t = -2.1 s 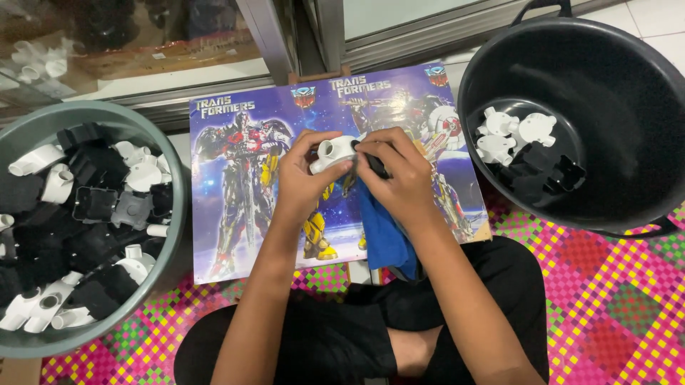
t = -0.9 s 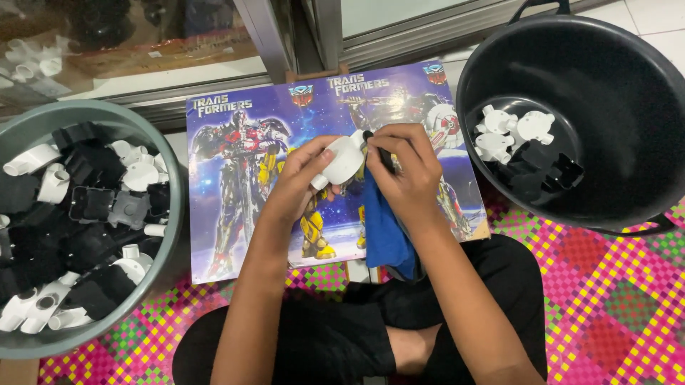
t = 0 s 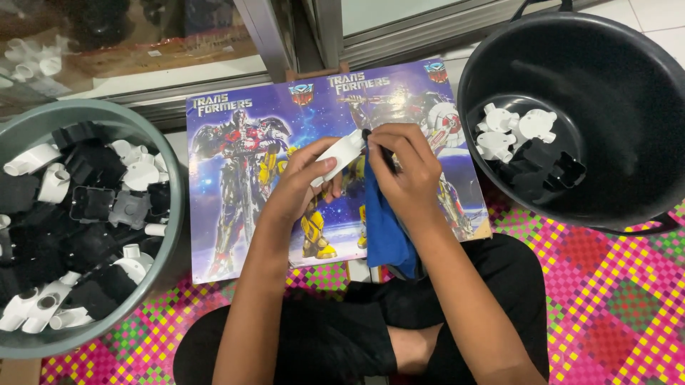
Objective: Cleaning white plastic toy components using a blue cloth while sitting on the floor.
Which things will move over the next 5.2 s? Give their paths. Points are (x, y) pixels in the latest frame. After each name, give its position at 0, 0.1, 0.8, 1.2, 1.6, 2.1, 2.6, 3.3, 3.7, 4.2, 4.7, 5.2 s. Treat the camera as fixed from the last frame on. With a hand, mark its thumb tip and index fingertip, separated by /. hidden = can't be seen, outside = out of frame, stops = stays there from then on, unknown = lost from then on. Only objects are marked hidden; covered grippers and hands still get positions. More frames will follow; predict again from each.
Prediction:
white round plastic part with three spouts: (339, 156) (339, 156) (326, 153) (326, 160) (325, 157) (325, 156) (322, 155) (329, 154) (328, 134) (326, 131) (333, 131) (337, 139)
left hand: (332, 159)/(349, 142) (330, 159)/(350, 143) (302, 146)/(340, 149) (294, 131)/(345, 158) (295, 133)/(344, 156) (296, 134)/(343, 155) (294, 132)/(338, 150) (328, 157)/(337, 137) (324, 146)/(320, 119) (322, 147)/(308, 117) (323, 142)/(310, 109) (319, 146)/(318, 110)
right hand: (372, 136)/(370, 141) (373, 137)/(371, 140) (360, 151)/(362, 151) (371, 143)/(364, 150) (359, 151)/(358, 158) (356, 150)/(353, 156) (355, 154)/(354, 161) (372, 146)/(367, 146) (365, 143)/(371, 134) (355, 163)/(357, 144) (366, 157)/(363, 142) (365, 155)/(368, 146)

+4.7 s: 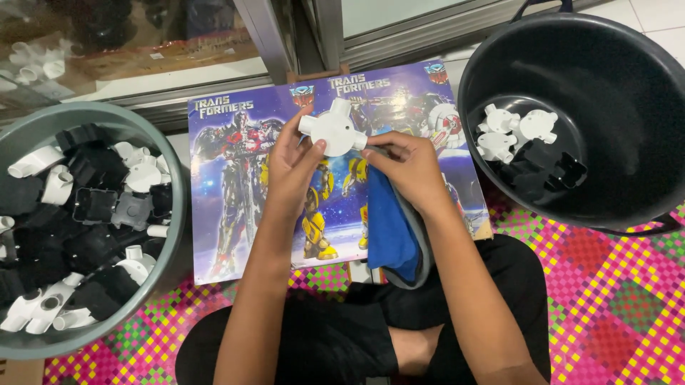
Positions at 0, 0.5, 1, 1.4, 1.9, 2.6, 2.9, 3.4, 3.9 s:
white round plastic part with three spouts: (334, 130) (338, 139) (331, 135) (325, 137) (331, 147) (335, 157) stops
left hand: (324, 142)/(311, 109) (320, 146)/(319, 110) (321, 138)/(302, 106) (300, 133)/(313, 127) (315, 149)/(318, 120) (327, 155)/(334, 113) (324, 156)/(335, 117) (323, 156)/(337, 123) (326, 158)/(340, 122)
right hand: (367, 157)/(364, 141) (366, 154)/(369, 146) (361, 155)/(362, 146) (373, 147)/(374, 135) (356, 164)/(357, 151) (358, 154)/(355, 147) (351, 164)/(356, 164) (354, 170)/(361, 167) (379, 140)/(376, 133)

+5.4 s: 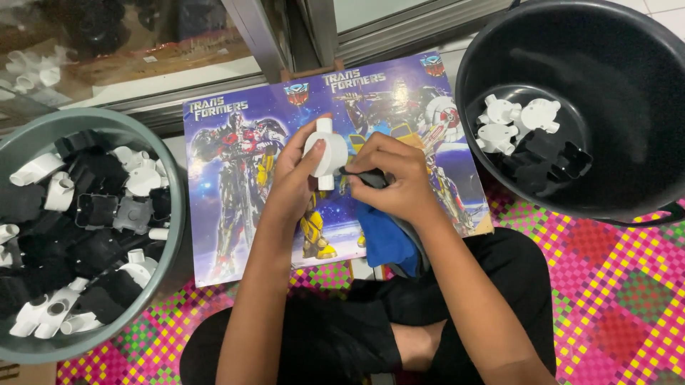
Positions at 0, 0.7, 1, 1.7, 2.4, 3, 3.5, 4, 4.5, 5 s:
white round plastic part with three spouts: (326, 153) (335, 156) (338, 143) (339, 141) (341, 140) (341, 141) (342, 142) (342, 145) (341, 144) (333, 141)
left hand: (320, 143)/(326, 121) (345, 165)/(339, 121) (347, 163)/(335, 118) (347, 166)/(332, 123) (342, 160)/(334, 124) (339, 150)/(334, 120) (335, 148)/(335, 122) (341, 155)/(335, 127) (341, 155)/(331, 130) (327, 141)/(321, 132)
right hand: (345, 171)/(350, 173) (357, 150)/(354, 144) (353, 156)/(347, 156) (361, 147)/(352, 145) (359, 146)/(357, 142) (355, 151)/(354, 149) (364, 151)/(366, 152) (362, 147)/(359, 147) (362, 147)/(353, 148) (351, 153)/(343, 152)

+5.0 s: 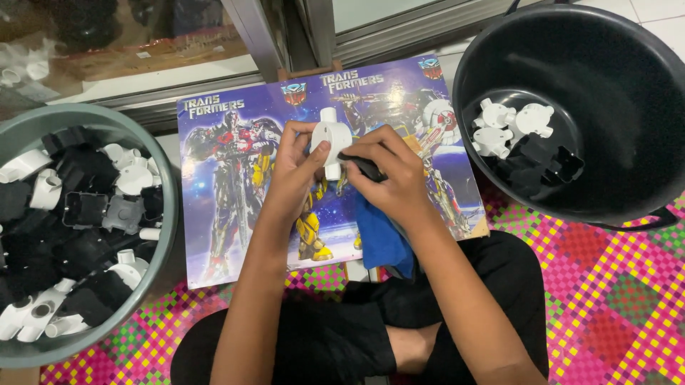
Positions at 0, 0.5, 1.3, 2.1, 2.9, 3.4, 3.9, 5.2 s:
white round plastic part with three spouts: (331, 142) (328, 141) (330, 141) (334, 148) (338, 154) (332, 144) (340, 155) (334, 143)
left hand: (325, 142)/(319, 133) (324, 143)/(313, 135) (331, 146)/(315, 137) (333, 149)/(321, 139) (341, 158)/(326, 143) (324, 143)/(318, 134) (343, 162)/(330, 137) (327, 149)/(322, 129)
right hand: (350, 155)/(342, 154) (345, 164)/(338, 169) (342, 169)/(338, 175) (357, 147)/(350, 149) (360, 146)/(353, 145) (341, 166)/(340, 172) (363, 144)/(356, 141) (343, 165)/(339, 170)

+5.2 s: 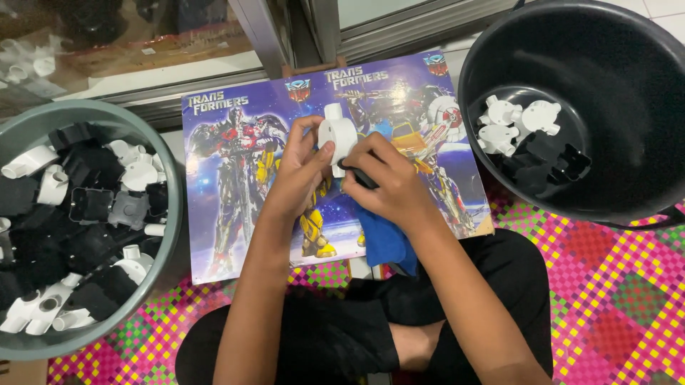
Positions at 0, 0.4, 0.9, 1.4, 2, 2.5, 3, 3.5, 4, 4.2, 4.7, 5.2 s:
white round plastic part with three spouts: (337, 139) (341, 153) (341, 145) (342, 156) (339, 150) (338, 151) (339, 153) (331, 148) (340, 151) (339, 150) (341, 146) (337, 140)
left hand: (330, 145)/(325, 126) (344, 159)/(343, 131) (337, 150)/(336, 121) (348, 167)/(349, 135) (344, 162)/(342, 131) (344, 162)/(341, 134) (342, 164)/(341, 139) (352, 176)/(323, 134) (353, 175)/(339, 129) (356, 175)/(340, 129) (352, 168)/(340, 124) (313, 134)/(342, 122)
right hand: (347, 162)/(342, 167) (366, 141)/(362, 140) (359, 152)/(353, 153) (368, 140)/(358, 140) (366, 141)/(357, 140) (365, 139)/(356, 141) (361, 143)/(354, 144) (349, 160)/(343, 162) (368, 137)/(361, 137) (362, 145)/(355, 144) (366, 139)/(363, 135) (340, 156)/(341, 159)

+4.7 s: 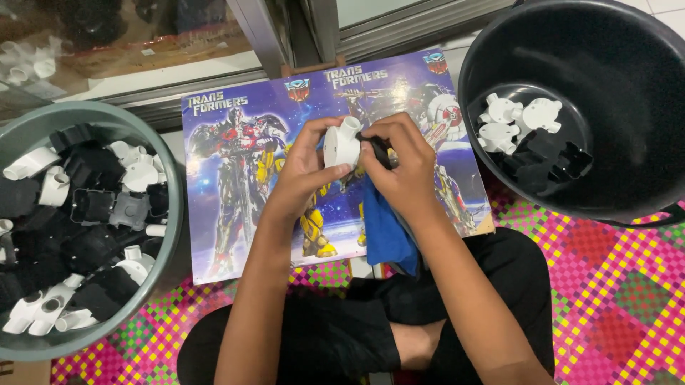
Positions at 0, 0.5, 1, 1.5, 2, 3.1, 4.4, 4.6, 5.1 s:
left hand: (352, 169)/(340, 125) (313, 135)/(342, 122) (336, 143)/(347, 128) (313, 132)/(332, 113) (342, 147)/(343, 122) (320, 137)/(335, 115) (324, 137)/(333, 114) (335, 141)/(338, 117) (334, 141)/(335, 117)
right hand: (366, 139)/(362, 135) (340, 157)/(341, 159) (355, 143)/(351, 143) (356, 146)/(349, 145) (344, 154)/(342, 150) (340, 162)/(337, 161) (358, 147)/(356, 147) (368, 136)/(364, 140) (362, 146)/(358, 149)

